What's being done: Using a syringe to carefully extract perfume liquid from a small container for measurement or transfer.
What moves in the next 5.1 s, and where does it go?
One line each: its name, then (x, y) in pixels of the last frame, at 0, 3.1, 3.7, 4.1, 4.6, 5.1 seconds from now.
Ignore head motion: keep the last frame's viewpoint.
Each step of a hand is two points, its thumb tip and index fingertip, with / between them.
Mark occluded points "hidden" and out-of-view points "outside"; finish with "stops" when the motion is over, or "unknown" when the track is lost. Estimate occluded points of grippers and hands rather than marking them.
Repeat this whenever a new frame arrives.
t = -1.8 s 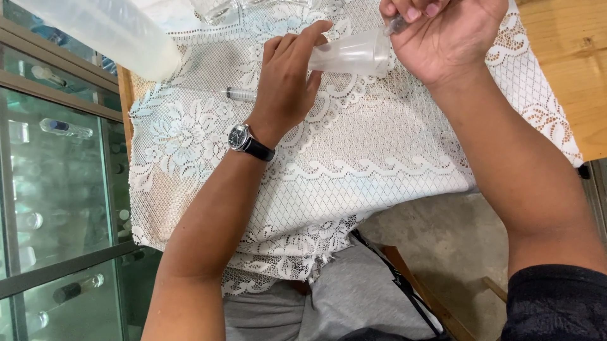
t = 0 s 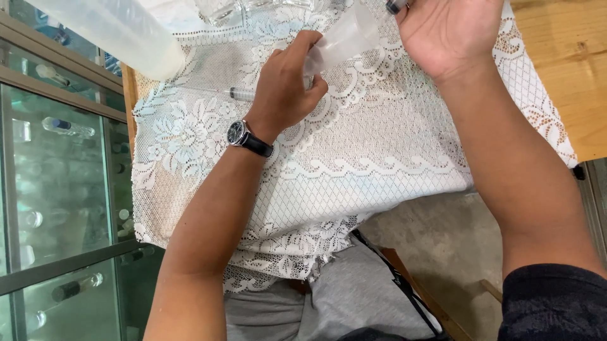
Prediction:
translucent plastic measuring cup: (342, 40) (350, 53) (346, 46) (346, 46) (347, 50) (347, 51)

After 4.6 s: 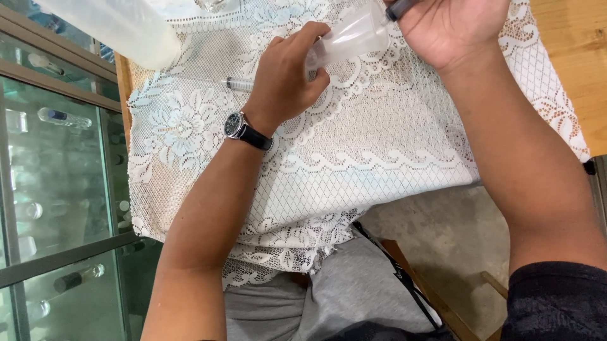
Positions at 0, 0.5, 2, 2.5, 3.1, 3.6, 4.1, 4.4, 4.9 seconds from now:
plastic syringe with black stopper: (407, 1) (410, 1) outside outside outside outside outside outside outside

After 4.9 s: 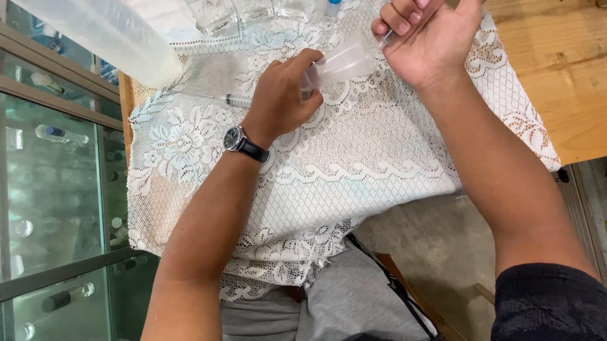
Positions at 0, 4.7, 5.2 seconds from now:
translucent plastic measuring cup: (340, 63) (252, 28) (293, 38)
plastic syringe with black stopper: (409, 19) (364, 14) (355, 44)
left hand: (319, 92)/(322, 66) (274, 32)/(253, 15) (312, 59)/(288, 40)
right hand: outside/(429, 13) outside (353, 41)/(350, 41)

